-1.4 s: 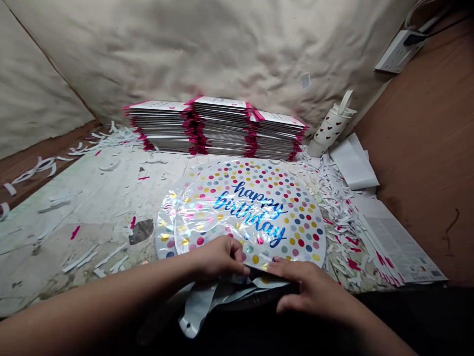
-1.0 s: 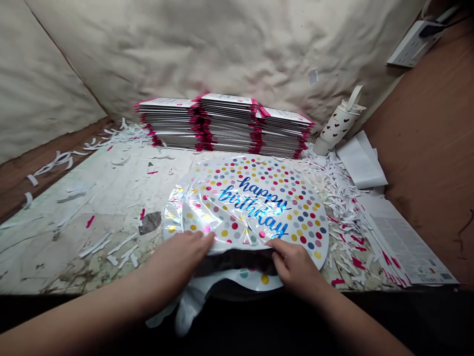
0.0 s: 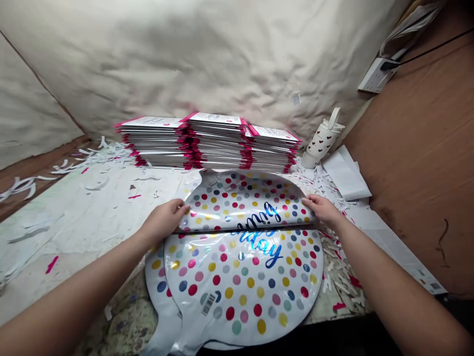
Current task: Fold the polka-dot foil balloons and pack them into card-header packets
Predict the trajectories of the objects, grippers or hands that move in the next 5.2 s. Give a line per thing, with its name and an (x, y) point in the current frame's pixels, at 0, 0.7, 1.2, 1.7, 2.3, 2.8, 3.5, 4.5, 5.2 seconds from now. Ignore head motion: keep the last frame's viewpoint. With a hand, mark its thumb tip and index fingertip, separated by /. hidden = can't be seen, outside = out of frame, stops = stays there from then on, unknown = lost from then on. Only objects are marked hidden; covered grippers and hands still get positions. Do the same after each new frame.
polka-dot foil birthday balloon: (244, 203) (238, 206) (234, 205) (213, 203) (214, 200) (240, 242) (237, 257) (238, 239) (241, 242)
left hand: (189, 205)/(188, 207) (224, 249)/(224, 225) (260, 249)/(245, 219) (230, 266)/(232, 266) (200, 262)/(204, 241) (170, 213)/(176, 217) (221, 193)/(222, 184) (235, 272)/(243, 245) (239, 284)/(245, 251)
right hand: (303, 200)/(300, 206) (286, 228)/(295, 215) (293, 198)/(306, 186) (207, 239)/(190, 219) (217, 206)/(212, 206) (251, 285)/(234, 279) (259, 297)/(244, 299) (271, 237)/(274, 241) (270, 273)/(261, 262)

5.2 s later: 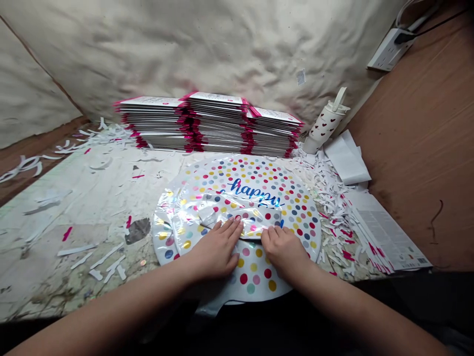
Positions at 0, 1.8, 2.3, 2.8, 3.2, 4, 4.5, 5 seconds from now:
polka-dot foil birthday balloon: (241, 218) (252, 208) (246, 205) (251, 258) (285, 198) (264, 203) (266, 212) (254, 217)
white card packet with pink header: (389, 233) (389, 233) (387, 217) (273, 206) (267, 218) (248, 277) (253, 285) (253, 289)
right hand: (268, 244)/(259, 236) (284, 207)/(292, 187) (396, 225)/(392, 220) (270, 244)/(254, 220) (289, 199)/(290, 197) (271, 203)/(270, 200) (272, 215)/(267, 210) (248, 211)/(249, 207)

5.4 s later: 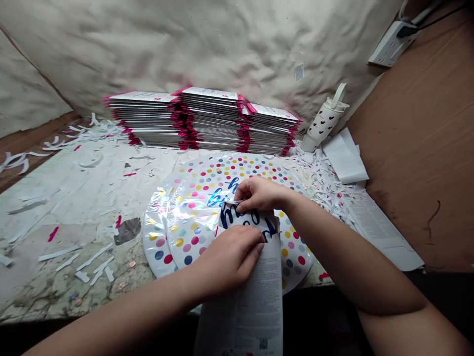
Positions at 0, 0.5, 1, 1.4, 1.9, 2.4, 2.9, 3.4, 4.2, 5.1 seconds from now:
white card packet with pink header: (246, 295) (245, 293) (267, 188) (242, 235) (252, 262) (253, 259) (254, 216) (232, 224) (223, 214) (238, 219)
left hand: (261, 247)/(261, 252) (256, 245)/(259, 248) (234, 225)/(219, 171) (231, 226)/(229, 207) (236, 245)/(229, 276) (242, 244)/(239, 278) (237, 248)/(239, 239) (221, 266)/(226, 261) (221, 238)/(224, 244) (215, 239)/(217, 222)
right hand: (240, 213)/(237, 207) (255, 225)/(248, 229) (272, 216)/(265, 202) (271, 202)/(271, 190) (239, 243)/(232, 246) (245, 239)/(239, 242) (263, 240)/(248, 214) (252, 263)/(245, 261) (235, 252)/(223, 239) (269, 245)/(268, 219)

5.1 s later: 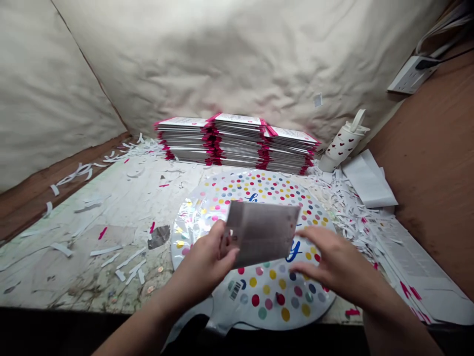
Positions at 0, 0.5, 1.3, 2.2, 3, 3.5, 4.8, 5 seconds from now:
polka-dot foil birthday balloon: (263, 267) (263, 267) (263, 223) (265, 240) (269, 235) (263, 235) (258, 196) (257, 200)
white card packet with pink header: (262, 233) (200, 143) (183, 119) stops
left hand: (241, 251)/(243, 235) (172, 165)/(181, 149) (248, 253)/(250, 251) (249, 310)/(262, 292) (247, 276)/(249, 282) (207, 263)/(223, 253) (236, 236)/(237, 216) (248, 233)/(244, 211)
right hand: (293, 263)/(292, 237) (305, 202)/(303, 184) (297, 299)/(277, 280) (242, 225)/(239, 209) (287, 301)/(277, 283) (314, 309)/(287, 273) (258, 236)/(263, 213) (312, 231)/(318, 219)

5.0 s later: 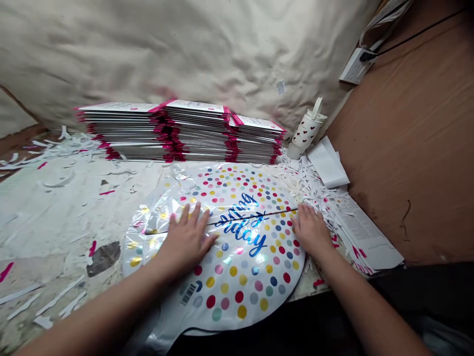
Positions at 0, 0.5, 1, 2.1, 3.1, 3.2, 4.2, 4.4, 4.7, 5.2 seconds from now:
polka-dot foil birthday balloon: (226, 198) (219, 199) (189, 199) (226, 241) (222, 243) (222, 244) (221, 239) (211, 235) (210, 230) (207, 229)
left hand: (219, 235)/(213, 212) (249, 245)/(236, 215) (191, 261)/(201, 258) (157, 205)/(162, 207) (200, 193)/(200, 188) (200, 193)/(201, 188) (234, 245)/(243, 224) (184, 234)/(195, 217) (188, 249)/(193, 223) (218, 283)/(211, 243)
right hand: (283, 220)/(288, 207) (258, 187)/(272, 170) (192, 235)/(174, 220) (249, 271)/(233, 265) (252, 272)/(237, 270) (253, 271)/(237, 269) (260, 253)/(255, 259) (250, 225)/(255, 237) (240, 212)/(245, 224) (232, 231)/(236, 204)

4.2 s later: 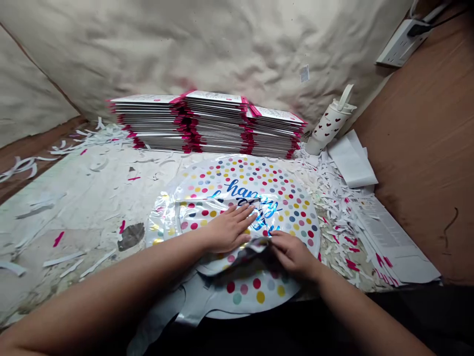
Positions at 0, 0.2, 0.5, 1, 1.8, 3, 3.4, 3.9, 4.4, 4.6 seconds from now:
polka-dot foil birthday balloon: (233, 229) (224, 225) (223, 220) (220, 219) (250, 258) (242, 223) (242, 205) (227, 207) (252, 235) (262, 245)
white card packet with pink header: (397, 243) (397, 243) (397, 243) (397, 243) (397, 243) (397, 243) (407, 241) (405, 213) (241, 222) (228, 233)
left hand: (246, 237)/(256, 217) (199, 221)/(209, 207) (202, 236)/(208, 212) (229, 271)/(224, 233) (230, 270)/(250, 252) (237, 216)/(225, 218) (245, 203)/(237, 201) (223, 207)/(213, 197) unknown
right hand: (272, 247)/(266, 253) (263, 218)/(267, 232) (252, 205)/(257, 217) (244, 223)/(249, 197) (272, 257)/(255, 249) (231, 223)/(231, 200) (367, 234)/(385, 226) (429, 219)/(423, 218) (258, 274)/(246, 240) (272, 242)/(268, 236)

